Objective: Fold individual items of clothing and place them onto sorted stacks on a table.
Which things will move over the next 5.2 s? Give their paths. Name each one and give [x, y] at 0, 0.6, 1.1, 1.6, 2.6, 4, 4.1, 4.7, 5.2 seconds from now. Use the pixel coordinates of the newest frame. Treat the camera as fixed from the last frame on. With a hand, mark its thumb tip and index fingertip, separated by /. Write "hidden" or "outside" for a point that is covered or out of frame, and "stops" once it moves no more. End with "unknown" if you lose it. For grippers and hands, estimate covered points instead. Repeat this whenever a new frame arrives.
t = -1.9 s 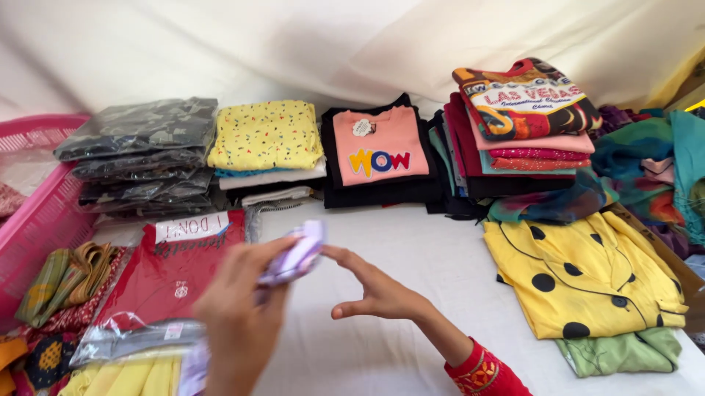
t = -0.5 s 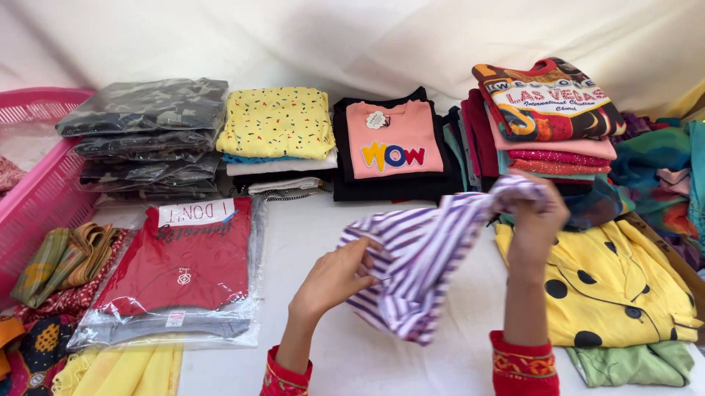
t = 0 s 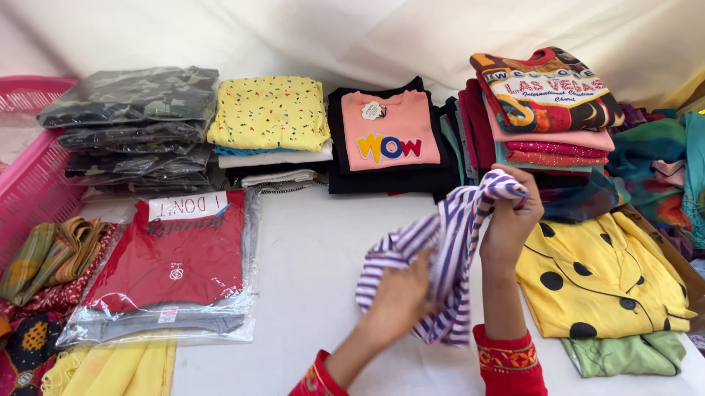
purple and white striped T-shirt: [441, 259] [305, 254] [336, 247] [410, 255] [437, 348] [366, 276] [366, 282] [359, 285] [373, 287]
left hand: [439, 305]/[424, 251] [258, 214]/[239, 212] [312, 223]/[314, 210] [357, 245]/[352, 218] [321, 351]/[354, 309] [311, 314]/[309, 310] [317, 319]/[313, 315] [318, 298]/[299, 265] [290, 293]/[279, 286]
right hand: [497, 179]/[499, 170] [409, 243]/[392, 231] [409, 268]/[394, 219] [491, 189]/[475, 180] [547, 278]/[540, 280] [445, 285]/[440, 270] [447, 299]/[438, 285] [416, 307]/[431, 299] [459, 311]/[457, 307]

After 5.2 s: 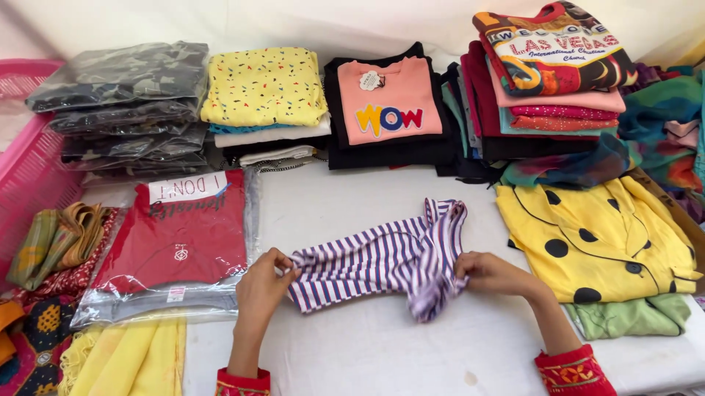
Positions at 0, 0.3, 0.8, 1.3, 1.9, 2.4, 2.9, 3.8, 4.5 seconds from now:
purple and white striped T-shirt: [380, 262] [389, 269] [380, 272] [383, 287] [375, 243] [370, 248] stops
left hand: [299, 270]/[288, 264] [305, 272]/[297, 249] [298, 267]/[289, 266] [294, 325]/[298, 304] [309, 216]/[297, 189] [294, 307]/[292, 289] [285, 320]/[282, 302] [286, 202]/[280, 192] [347, 227]/[338, 202]
right hand: [466, 282]/[463, 279] [477, 264]/[479, 276] [449, 277]/[454, 273] [468, 235]/[467, 237] [431, 197]/[435, 177] [464, 327]/[441, 264] [479, 330]/[451, 270] [440, 190]/[434, 187] [406, 217]/[406, 192]

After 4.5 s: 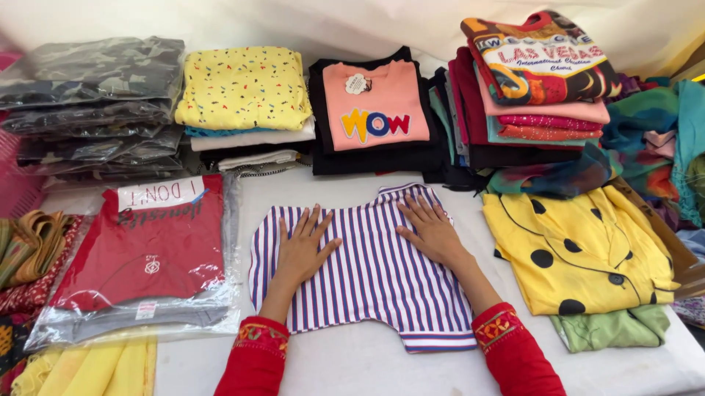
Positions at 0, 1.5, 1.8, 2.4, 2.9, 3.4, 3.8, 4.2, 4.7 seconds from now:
purple and white striped T-shirt: [363, 267] [359, 252] [355, 253] [354, 251] [360, 260] stops
left hand: [338, 239]/[328, 212] [279, 308]/[261, 274] [278, 308]/[262, 275] [279, 321]/[275, 307] [275, 326]/[274, 319] [361, 334]/[353, 289] [309, 237]/[321, 218] [293, 230]/[292, 211] [295, 228]/[293, 223]
right hand: [400, 229]/[400, 202] [454, 276]/[456, 247] [459, 263]/[458, 245] [446, 309]/[443, 277] [470, 294]/[461, 277] [401, 309]/[393, 272] [407, 222]/[405, 191] [422, 207]/[432, 183] [420, 206]/[440, 177]

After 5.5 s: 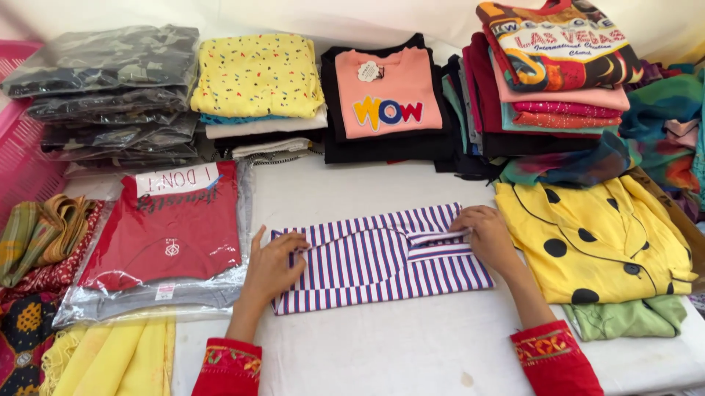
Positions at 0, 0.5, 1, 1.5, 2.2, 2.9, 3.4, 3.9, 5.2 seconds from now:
purple and white striped T-shirt: [377, 260] [372, 260] [375, 263] [382, 266] [409, 258] [421, 247] [433, 248] stops
left hand: [304, 254]/[307, 245] [348, 269]/[327, 228] [277, 277]/[270, 262] [280, 334]/[285, 308] [369, 280]/[377, 268] [454, 291]/[468, 276] [457, 294]/[444, 245] [454, 303]/[445, 246] [435, 281]/[423, 238]
right hand: [473, 230]/[455, 226] [425, 243]/[425, 212] [433, 244]/[431, 216] [327, 227]/[306, 224] [376, 200]/[374, 203] [433, 209]/[432, 184] [443, 217]/[445, 189] [455, 232]/[453, 189] [474, 277]/[484, 247]

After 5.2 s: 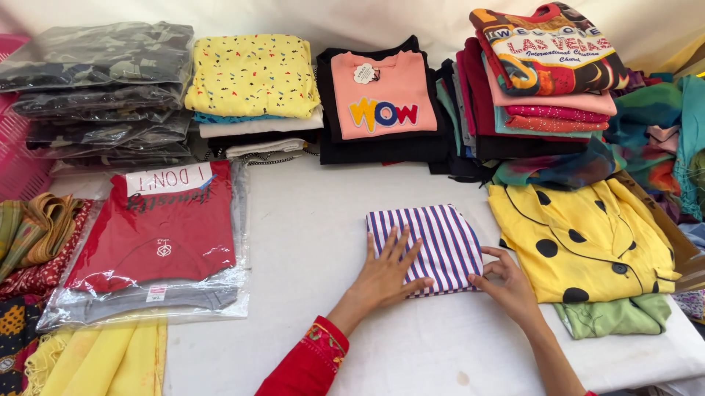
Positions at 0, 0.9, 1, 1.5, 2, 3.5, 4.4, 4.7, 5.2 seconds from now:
purple and white striped T-shirt: [426, 251] [415, 248] [415, 249] [413, 247] [418, 250] [418, 256] [437, 277] [399, 252] [387, 253]
left hand: [431, 284]/[418, 240] [425, 298]/[409, 234] [424, 300]/[410, 234] [424, 302]/[404, 232] [424, 304]/[400, 231] [454, 301]/[452, 276] [415, 245]/[425, 236] [341, 220]/[355, 220] [361, 268]/[358, 228]
right hand: [469, 279]/[479, 250] [430, 239]/[433, 209] [422, 245]/[416, 217] [420, 246]/[426, 213] [443, 225]/[454, 220] [434, 234]/[434, 211] [465, 272]/[454, 251] [442, 205]/[417, 212] [406, 237]/[405, 220]

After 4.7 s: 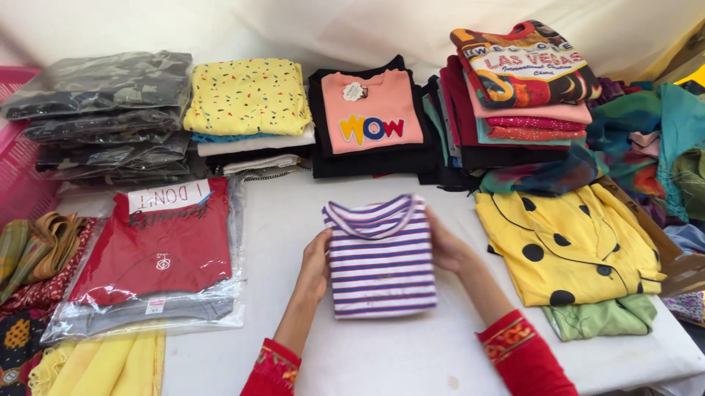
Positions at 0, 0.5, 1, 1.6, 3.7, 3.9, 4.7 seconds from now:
purple and white striped T-shirt: [380, 259] [369, 261] [379, 189] [365, 98] [385, 122] stops
left hand: [329, 233]/[344, 233] [350, 279]/[347, 241] [350, 231]/[338, 162] [360, 111]/[352, 88] unknown
right hand: [424, 215]/[402, 223] [393, 247]/[392, 232] [403, 208]/[409, 162] [368, 108]/[371, 90] [345, 301]/[348, 261] [346, 305]/[349, 265] [348, 306]/[349, 267]

